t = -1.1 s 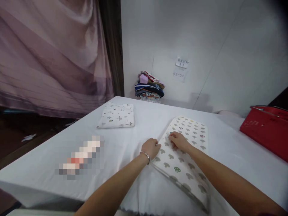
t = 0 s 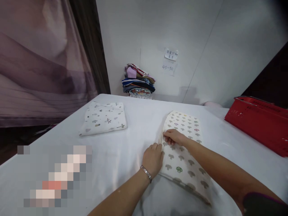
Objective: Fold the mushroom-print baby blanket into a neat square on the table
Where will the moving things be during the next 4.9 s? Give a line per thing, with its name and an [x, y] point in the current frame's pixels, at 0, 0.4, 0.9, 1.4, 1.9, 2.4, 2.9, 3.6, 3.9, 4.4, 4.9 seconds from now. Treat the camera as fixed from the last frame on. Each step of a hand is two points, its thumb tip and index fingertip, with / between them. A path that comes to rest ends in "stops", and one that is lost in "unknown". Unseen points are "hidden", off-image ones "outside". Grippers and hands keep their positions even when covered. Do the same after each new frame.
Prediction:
mushroom-print baby blanket: [184, 149] [183, 149] [184, 149] [182, 150] [182, 149] [182, 149] [181, 148] [180, 145] stops
left hand: [161, 153]/[161, 151] [158, 148]/[156, 151] [161, 151]/[160, 152] [155, 150]/[155, 151] [160, 150]/[160, 145] [156, 148]/[155, 152] stops
right hand: [163, 133]/[165, 137] [166, 135]/[160, 132] [167, 134]/[164, 134] [163, 133]/[160, 135] [170, 134]/[166, 136] [163, 135]/[160, 136] [165, 131]/[159, 126] [166, 122]/[160, 118] [168, 120]/[162, 115] [177, 116]/[179, 112] [173, 115]/[174, 113]

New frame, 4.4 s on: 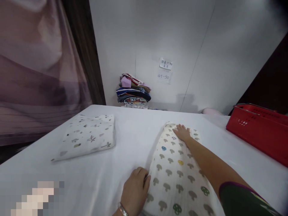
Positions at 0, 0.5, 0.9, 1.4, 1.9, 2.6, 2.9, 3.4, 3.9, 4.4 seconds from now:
mushroom-print baby blanket: [178, 166] [179, 166] [179, 166] [181, 166] [182, 168] [191, 174] [192, 179] [193, 181] [191, 178] [191, 178]
left hand: [149, 176]/[149, 181] [150, 176]/[149, 182] [150, 175]/[149, 181] [150, 175]/[149, 179] [150, 174]/[149, 175] [154, 175]/[148, 179] [149, 175]/[148, 179] [156, 205]/[150, 189] [150, 203]/[153, 188] [144, 194]/[145, 182]
right hand: [174, 128]/[176, 123] [169, 127]/[171, 124] [168, 127]/[171, 124] [189, 136]/[191, 132] [192, 155]/[193, 147] outside/[187, 212] outside/[164, 212] [160, 200]/[163, 202] [153, 211]/[158, 205] [160, 202]/[167, 209]

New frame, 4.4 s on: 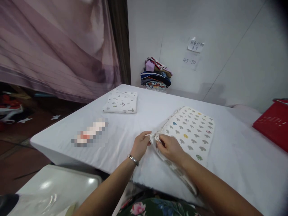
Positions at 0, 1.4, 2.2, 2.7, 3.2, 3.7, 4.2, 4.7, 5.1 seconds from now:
mushroom-print baby blanket: [185, 137] [184, 136] [180, 137] [179, 137] [178, 137] [181, 134] [186, 136] [185, 138] [184, 141]
left hand: [150, 136]/[152, 133] [147, 136]/[146, 132] [146, 136]/[145, 133] [145, 137]/[146, 135] [145, 137]/[147, 136] [147, 133]/[146, 130] [152, 127]/[154, 124] [152, 127]/[154, 123] [149, 134]/[149, 128]
right hand: [160, 142]/[163, 146] [180, 184]/[175, 159] [177, 132]/[177, 124] [183, 108]/[180, 110] [181, 108]/[180, 106] [187, 164]/[182, 148] [193, 189]/[185, 166] [197, 183]/[182, 163] [204, 187]/[194, 173]

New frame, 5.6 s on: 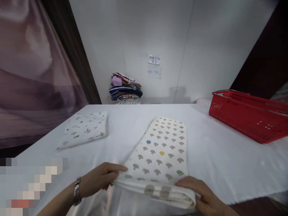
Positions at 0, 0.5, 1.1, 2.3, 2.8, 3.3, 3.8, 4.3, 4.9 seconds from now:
mushroom-print baby blanket: [161, 155] [167, 128] [167, 131] [167, 130] [161, 134] [154, 138] [154, 138] [151, 145] [150, 145]
left hand: [120, 173]/[127, 171] [154, 101]/[151, 108] unknown
right hand: [190, 196]/[179, 189] [187, 122]/[182, 119] [181, 124]/[182, 120] [186, 127]/[188, 125] [176, 135]/[176, 133] [179, 133]/[179, 133] [172, 135]/[171, 137] [168, 151]/[169, 141] [155, 138]/[155, 131]

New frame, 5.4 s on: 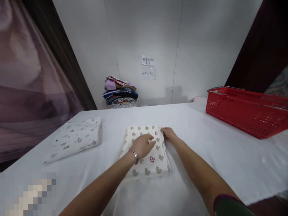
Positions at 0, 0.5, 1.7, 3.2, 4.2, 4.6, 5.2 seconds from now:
left hand: [155, 141]/[154, 139] [158, 130]/[154, 128] [155, 129]/[153, 126] [157, 131]/[154, 127] [157, 131]/[153, 127] [156, 131]/[153, 127] [161, 132]/[157, 126]
right hand: [160, 130]/[160, 131] [160, 129]/[160, 128] [159, 130]/[160, 129] [163, 129]/[163, 126] [160, 128]/[161, 123] [158, 133]/[156, 127] [161, 125]/[160, 123]

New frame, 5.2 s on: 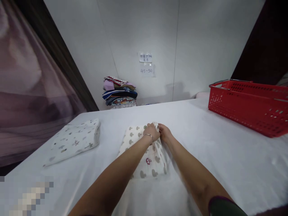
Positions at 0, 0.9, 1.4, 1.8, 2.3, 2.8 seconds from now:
mushroom-print baby blanket: [143, 151] [143, 153] [126, 108] [133, 149] [131, 152] [132, 154]
left hand: [158, 133]/[154, 126] [133, 128]/[133, 131] [107, 122]/[106, 110] [107, 181]/[121, 174] [119, 183]/[122, 170] [111, 183]/[118, 175]
right hand: [157, 126]/[157, 123] [155, 131]/[155, 123] [149, 112]/[149, 94] [157, 161]/[150, 159] [157, 166]/[148, 158] [153, 167]/[148, 165]

